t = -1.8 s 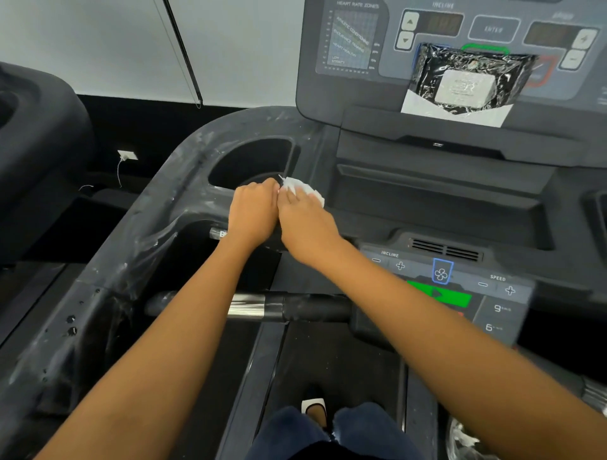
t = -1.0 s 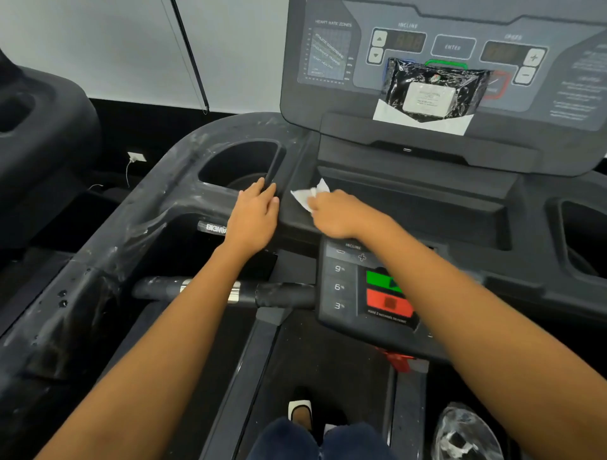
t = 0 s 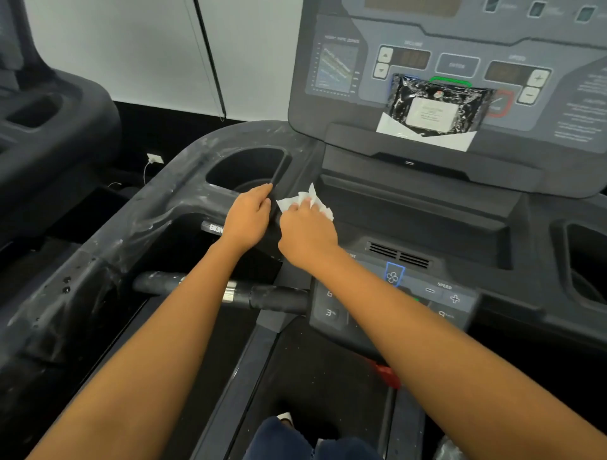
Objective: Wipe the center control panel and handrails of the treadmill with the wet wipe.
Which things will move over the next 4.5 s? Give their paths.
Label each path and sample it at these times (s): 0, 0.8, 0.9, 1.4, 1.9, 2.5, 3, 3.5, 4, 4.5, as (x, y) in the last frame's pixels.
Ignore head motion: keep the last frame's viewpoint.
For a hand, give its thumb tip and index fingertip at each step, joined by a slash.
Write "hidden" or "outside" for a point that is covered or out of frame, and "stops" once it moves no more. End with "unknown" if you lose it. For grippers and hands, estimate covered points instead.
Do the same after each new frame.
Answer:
white wet wipe: (305, 202) (267, 191) (281, 174) (286, 172) (291, 156) (278, 125) (261, 121) (272, 127) (271, 142) (275, 140)
left hand: (264, 199)/(270, 185) (237, 181)/(242, 191) (232, 176)/(241, 174) (213, 164)/(208, 141) stops
right hand: (291, 231)/(293, 216) (244, 199)/(267, 174) (248, 186)/(274, 163) (250, 180)/(280, 164) (262, 165)/(294, 148) (259, 131)/(282, 118) (245, 123)/(259, 127) (252, 136)/(273, 119) (260, 154)/(266, 145) (280, 155)/(289, 141)

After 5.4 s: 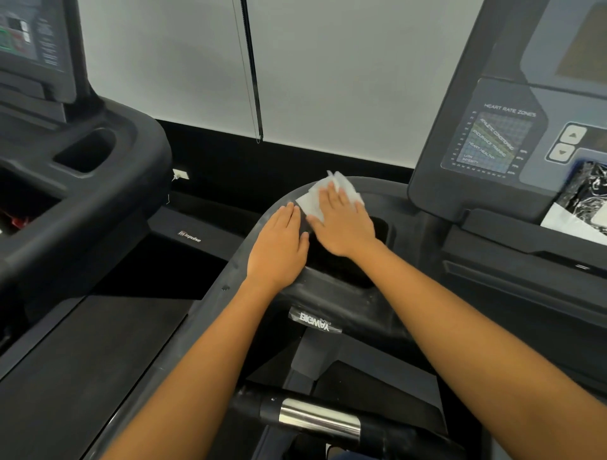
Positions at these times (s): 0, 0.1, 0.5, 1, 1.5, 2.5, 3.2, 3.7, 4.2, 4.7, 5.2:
white wet wipe: (328, 194) (354, 188) (316, 194) (273, 210) (256, 222) (300, 235) (302, 269) (305, 261) (325, 265) (344, 268) (333, 258)
left hand: (305, 230)/(295, 202) (305, 231)/(294, 202) (280, 223)/(287, 207) (261, 241)/(248, 247) (235, 255)/(237, 265) (241, 245)/(242, 262) (242, 246)/(240, 262) (278, 237)/(259, 218) (296, 231)/(277, 207) stops
right hand: (318, 209)/(334, 183) (332, 204)/(356, 180) (313, 210)/(315, 182) (275, 225)/(272, 199) (250, 240)/(250, 236) (297, 245)/(297, 232) (313, 294)/(315, 278) (308, 258)/(321, 277) (313, 272)/(305, 281) (357, 262)/(351, 255) (334, 254)/(343, 254)

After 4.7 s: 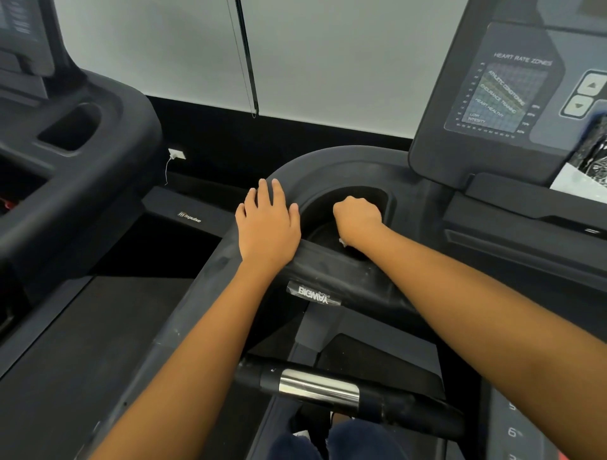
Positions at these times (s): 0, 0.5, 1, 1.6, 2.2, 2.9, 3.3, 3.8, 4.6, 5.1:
white wet wipe: (342, 241) (331, 231) (306, 234) (333, 199) (348, 242) (354, 183) (357, 147) (310, 158) (293, 160) (249, 196)
left hand: (291, 206)/(270, 180) (291, 207)/(270, 181) (292, 207)/(272, 182) (287, 206)/(270, 181) (286, 206)/(270, 181) (285, 204)/(271, 181) (275, 194)/(268, 181) (259, 179)/(260, 169) (232, 193)/(229, 182) (207, 213)/(214, 204)
right hand: (355, 234)/(350, 227) (332, 226)/(341, 226) (308, 239)/(309, 244) (335, 202)/(330, 202) (352, 235)/(353, 228) (346, 253)/(342, 255) (360, 157)/(358, 156) (326, 149)/(327, 149) (292, 170)/(317, 137) (235, 210)/(257, 180)

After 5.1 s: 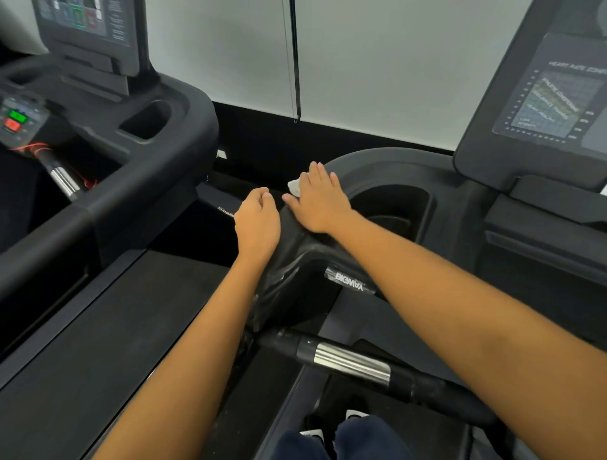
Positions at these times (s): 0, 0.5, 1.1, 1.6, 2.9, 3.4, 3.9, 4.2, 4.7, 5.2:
white wet wipe: (297, 186) (365, 168) (318, 203) (313, 211) (416, 260) (445, 220) (360, 247) (401, 261) (338, 231) (368, 242)
left hand: (262, 195)/(268, 189) (272, 207)/(282, 217) (266, 217)/(274, 237) (264, 222)/(272, 240) (299, 237)/(280, 209) (297, 236)/(279, 210) (298, 237)/(280, 211) (298, 236)/(280, 209) (291, 232)/(280, 209) (292, 232)/(279, 207)
right hand: (285, 197)/(305, 173) (378, 169)/(375, 175) (282, 215)/(295, 190) (275, 229)/(295, 199) (351, 263)/(407, 240) (390, 226)/(435, 205) (337, 272)/(351, 231) (362, 279)/(394, 242) (331, 261)/(317, 220) (344, 265)/(353, 221)

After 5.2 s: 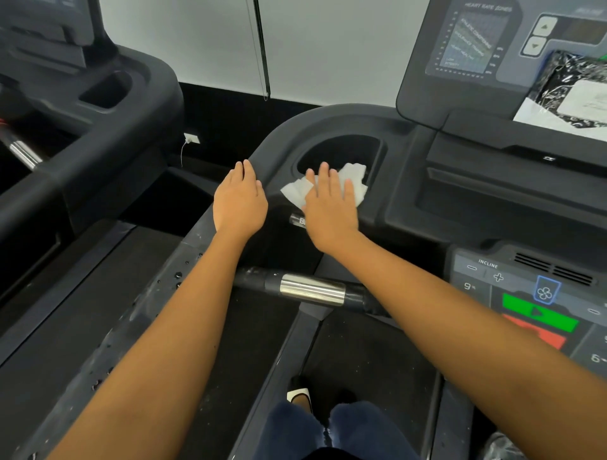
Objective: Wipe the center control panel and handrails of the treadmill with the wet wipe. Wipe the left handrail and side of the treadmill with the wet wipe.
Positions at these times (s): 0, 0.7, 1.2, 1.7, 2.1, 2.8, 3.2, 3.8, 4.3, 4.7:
white wet wipe: (326, 187) (289, 218) (324, 234) (351, 244) (303, 228) (381, 249) (332, 251) (339, 273) (377, 304) (370, 313)
left hand: (255, 180)/(242, 159) (293, 174)/(314, 190) (334, 198)/(355, 212) (304, 183)/(328, 207) (297, 189)/(308, 208) (353, 232)/(348, 228) (316, 223)/(323, 211) (299, 231)/(301, 214) (316, 268)/(325, 259) (305, 282)/(307, 264)
right hand: (306, 210)/(312, 168) (331, 177)/(317, 161) (371, 172)/(376, 150) (369, 172)/(375, 148) (371, 171)/(374, 148) (370, 172)/(374, 151) (318, 205)/(308, 204) (340, 239)/(341, 242) (357, 297)/(370, 301) (351, 264)/(362, 288)

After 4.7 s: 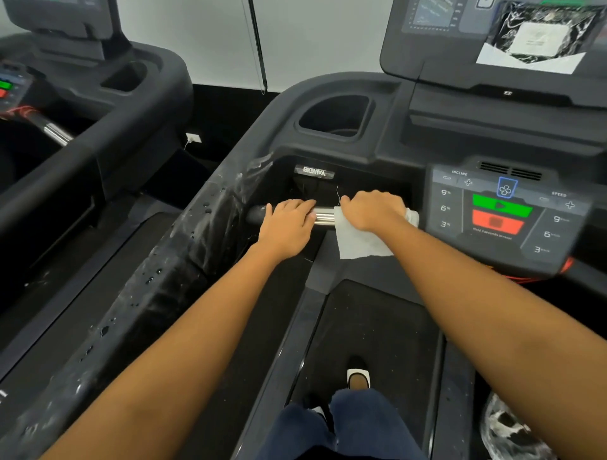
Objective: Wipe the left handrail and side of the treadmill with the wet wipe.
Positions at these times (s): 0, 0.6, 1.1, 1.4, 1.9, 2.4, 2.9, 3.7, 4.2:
white wet wipe: (368, 234) (373, 235) (375, 234) (378, 230) (342, 227) (325, 225) (295, 224) (299, 219) (291, 222)
left hand: (312, 211)/(312, 200) (311, 208)/(312, 207) (309, 209)/(311, 204) (309, 209)/(311, 204) (283, 207)/(285, 198) (267, 197)/(271, 185) (215, 184)/(204, 176) stops
right hand: (349, 192)/(360, 216) (362, 202)/(368, 220) (366, 199)/(372, 216) (362, 206)/(369, 223) (323, 207)/(336, 217) (273, 221)/(278, 212) (264, 211)/(277, 216) (267, 219)/(276, 207) (264, 227)/(267, 204)

